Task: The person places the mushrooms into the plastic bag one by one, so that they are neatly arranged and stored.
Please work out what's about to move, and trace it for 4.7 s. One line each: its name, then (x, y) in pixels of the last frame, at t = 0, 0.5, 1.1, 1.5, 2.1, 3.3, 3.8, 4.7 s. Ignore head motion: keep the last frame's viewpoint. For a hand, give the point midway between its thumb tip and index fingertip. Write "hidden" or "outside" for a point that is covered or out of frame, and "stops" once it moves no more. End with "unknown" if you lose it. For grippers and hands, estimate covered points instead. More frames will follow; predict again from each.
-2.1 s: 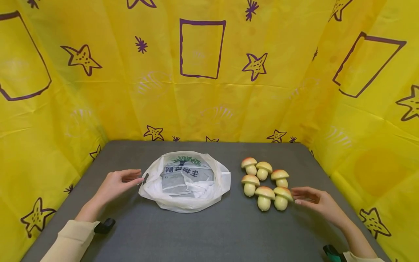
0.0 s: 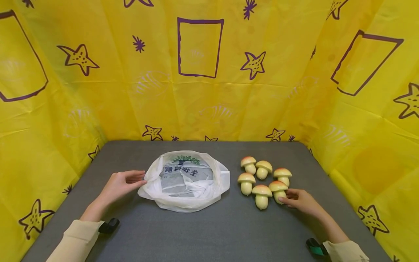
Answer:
yellow toy mushroom with orange-tipped cap: (279, 191) (278, 191) (280, 192) (281, 191) (283, 188) (267, 179) (256, 175) (236, 171)
right hand: (282, 198) (279, 199) (282, 199) (284, 198) (285, 194) (269, 185) (257, 180) (236, 178)

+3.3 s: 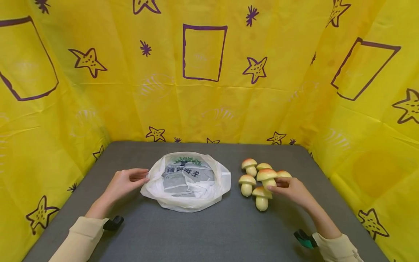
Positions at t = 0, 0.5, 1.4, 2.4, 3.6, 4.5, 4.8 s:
yellow toy mushroom with orange-tipped cap: (268, 179) (256, 175) (237, 171) (219, 163) (197, 157) (187, 159) (184, 160)
right hand: (269, 186) (257, 181) (237, 178) (218, 171) (195, 163) (184, 165) (182, 165)

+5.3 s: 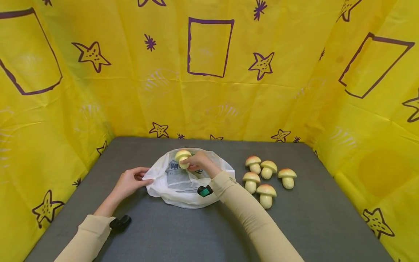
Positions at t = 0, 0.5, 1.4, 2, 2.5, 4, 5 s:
right hand: (182, 163) (181, 164) (180, 167) (178, 168) (182, 167) (203, 159) (235, 161)

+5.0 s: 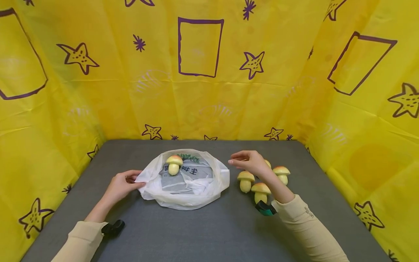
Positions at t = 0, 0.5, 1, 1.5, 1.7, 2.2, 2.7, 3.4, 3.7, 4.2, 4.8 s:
right hand: (228, 161) (243, 170) (257, 177) (266, 185) (268, 188) (271, 198) (266, 203) (262, 203) (262, 203) (262, 203) (265, 199)

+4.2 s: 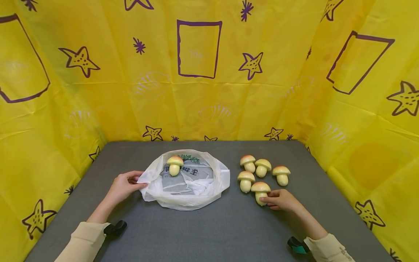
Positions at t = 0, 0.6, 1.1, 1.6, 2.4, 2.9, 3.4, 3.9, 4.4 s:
yellow toy mushroom with orange-tipped cap: (261, 193) (265, 189) (266, 183) (263, 175) (251, 164) (237, 158) (224, 154) (210, 153) (199, 155)
right hand: (262, 203) (265, 199) (266, 191) (263, 183) (251, 170) (237, 164) (225, 159) (210, 158) (198, 160)

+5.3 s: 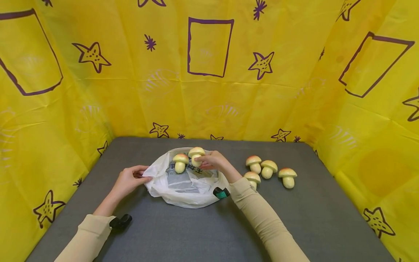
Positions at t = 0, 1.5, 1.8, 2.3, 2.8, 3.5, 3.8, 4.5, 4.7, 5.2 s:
right hand: (195, 161) (193, 168) (193, 168) (196, 168) (201, 165) (214, 163) (221, 164) (240, 166) (245, 167) (256, 171)

